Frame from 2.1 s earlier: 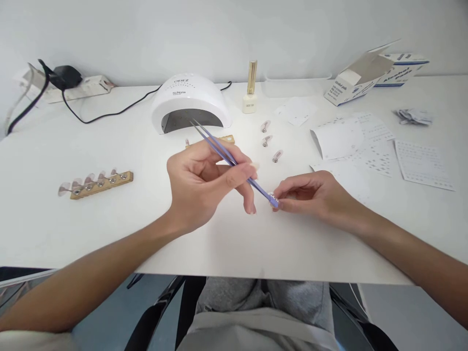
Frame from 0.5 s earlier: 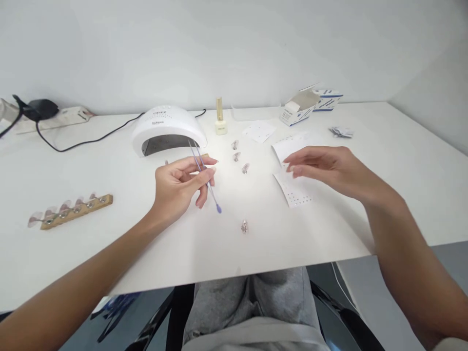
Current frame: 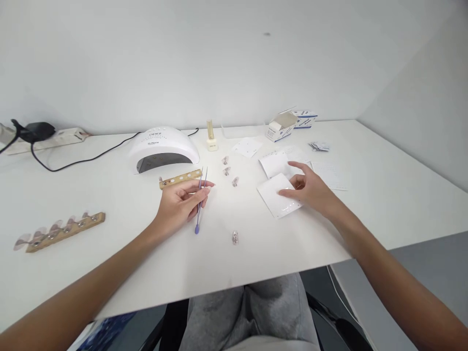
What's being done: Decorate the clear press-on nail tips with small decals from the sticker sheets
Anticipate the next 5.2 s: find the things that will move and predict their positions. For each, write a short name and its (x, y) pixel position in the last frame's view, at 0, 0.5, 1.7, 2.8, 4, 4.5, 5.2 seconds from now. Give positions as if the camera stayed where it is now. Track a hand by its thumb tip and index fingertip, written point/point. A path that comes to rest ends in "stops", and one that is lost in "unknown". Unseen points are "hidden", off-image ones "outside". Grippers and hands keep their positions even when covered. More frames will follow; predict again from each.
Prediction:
purple tweezers: (200, 203) (195, 200) (207, 210) (209, 211) (208, 207) (204, 208) (203, 205)
sticker sheet with tiny decals: (279, 195) (226, 177) (222, 196) (223, 197) (227, 191) (254, 168) (275, 179)
left hand: (209, 188)/(211, 187) (199, 188)/(206, 192) (215, 206)/(201, 222) (216, 206)/(203, 222) (211, 205)/(211, 215) (210, 205)/(213, 212) (210, 203)/(211, 210)
right hand: (280, 190)/(288, 163) (232, 176)/(226, 166) (229, 195)/(219, 191) (227, 195)/(218, 195) (227, 195)/(233, 206) (256, 159)/(255, 156) (286, 163)/(291, 162)

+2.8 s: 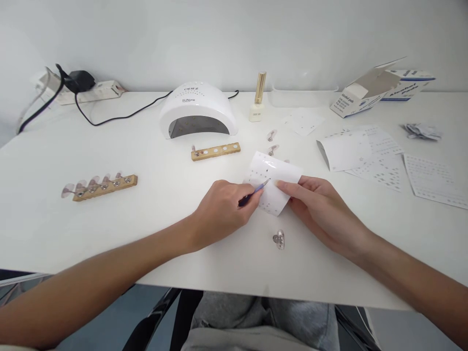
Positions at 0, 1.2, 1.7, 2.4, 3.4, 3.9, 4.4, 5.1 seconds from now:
purple tweezers: (249, 197) (250, 192) (247, 194) (244, 188) (245, 194) (249, 189) (244, 197) (244, 199)
clear nail tip on metal stand: (279, 239) (279, 239) (279, 239) (279, 239) (282, 215) (288, 193) stops
sticker sheet with tiny decals: (272, 183) (279, 175) (330, 148) (355, 169) stops
left hand: (259, 193)/(241, 209) (255, 191)/(253, 204) (256, 192)/(257, 201) (254, 188)/(253, 198) (255, 190)/(256, 199) (261, 188)/(265, 188) (262, 195)/(260, 199) (262, 196)/(260, 201)
right hand: (280, 181)/(267, 179) (283, 182)/(286, 198) (343, 133)/(335, 129) (379, 148)/(384, 147) (282, 222)/(278, 217) (282, 195)/(282, 191) (285, 194)/(283, 189) (285, 193)/(285, 191)

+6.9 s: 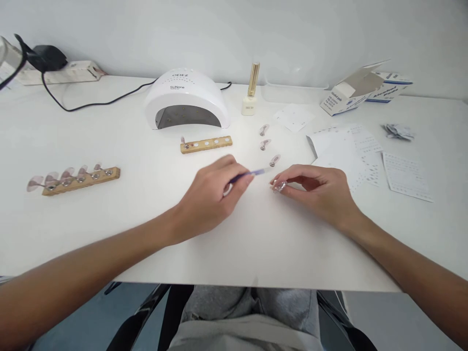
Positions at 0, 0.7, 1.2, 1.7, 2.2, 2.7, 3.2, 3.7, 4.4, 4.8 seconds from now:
purple tweezers: (235, 180) (217, 161) (220, 169) (216, 169) (218, 168) (219, 169) (215, 157) (227, 162) (225, 215) (200, 258)
clear nail tip on metal stand: (279, 185) (274, 194) (280, 186) (283, 187) (283, 187) (282, 189) (287, 186) (279, 198) (282, 187) (244, 138)
left hand: (249, 178)/(250, 184) (240, 156)/(223, 158) (238, 163)/(232, 167) (237, 162)/(221, 168) (240, 162)/(228, 172) (243, 163)/(225, 169) (229, 145)/(218, 154) (237, 149)/(221, 154) (250, 211)/(245, 206) (215, 290)/(218, 265)
right hand: (279, 187)/(278, 186) (272, 202)/(274, 194) (272, 195)/(278, 188) (277, 188)/(280, 184) (280, 188)/(282, 184) (280, 190)/(281, 186) (282, 187)/(284, 186) (275, 206)/(275, 199) (280, 195)/(279, 187) (244, 146)/(249, 141)

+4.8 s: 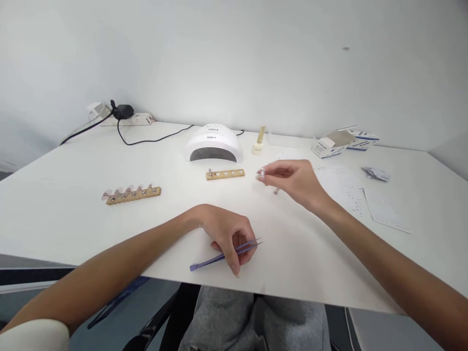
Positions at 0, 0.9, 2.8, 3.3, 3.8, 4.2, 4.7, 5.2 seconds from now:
purple tweezers: (227, 254) (222, 253) (229, 249) (230, 250) (234, 240) (237, 232) (239, 233) (246, 228)
clear nail tip on metal stand: (261, 175) (217, 172) (220, 168) stops
curled sticker sheet with star decals: (325, 174) (325, 174) (325, 174) (325, 174) (325, 174) (325, 174) (328, 173) (334, 161)
left hand: (238, 277)/(239, 262) (232, 278)/(235, 260) (240, 268)/(239, 255) (244, 265)/(241, 255) unknown
right hand: (260, 179)/(262, 176) (214, 174)/(217, 174) unknown

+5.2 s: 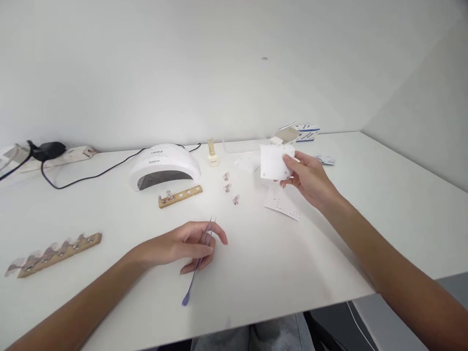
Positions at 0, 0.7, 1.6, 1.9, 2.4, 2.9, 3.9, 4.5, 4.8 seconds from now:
purple tweezers: (199, 260) (197, 226) (211, 245) stops
curled sticker sheet with star decals: (276, 163) (237, 198) (228, 215) (226, 217) (224, 219) (223, 219) (222, 221) (222, 221) (225, 217)
left hand: (213, 247)/(223, 244) (209, 218)/(210, 230) (218, 242)/(214, 255) (220, 243)/(215, 257) (219, 243)/(213, 257) (219, 244)/(213, 259) (219, 243)/(211, 261) (220, 242)/(211, 259) (222, 240)/(210, 257)
right hand: (283, 155)/(277, 156) (246, 209)/(235, 198) (238, 214)/(229, 217) (237, 214)/(227, 221) (236, 215)/(225, 221) (234, 215)/(226, 222) (234, 217)/(225, 225) (231, 219)/(225, 226) (233, 218)/(229, 228)

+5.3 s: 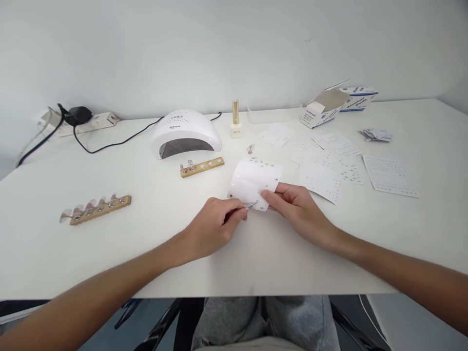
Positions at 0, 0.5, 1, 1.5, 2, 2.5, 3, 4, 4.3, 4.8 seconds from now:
purple tweezers: (234, 214) (234, 214) (235, 215) (234, 215) (234, 215) (233, 215) (233, 216) (225, 233) (223, 226) (223, 225)
right hand: (263, 191)/(273, 211) (265, 197)/(282, 213) (269, 204)/(271, 217) (265, 194)/(263, 205) (265, 198)/(261, 206) (265, 199)/(256, 205) (263, 205)/(258, 209) (264, 202)/(263, 210) (265, 195)/(255, 200) (264, 201)/(256, 204)

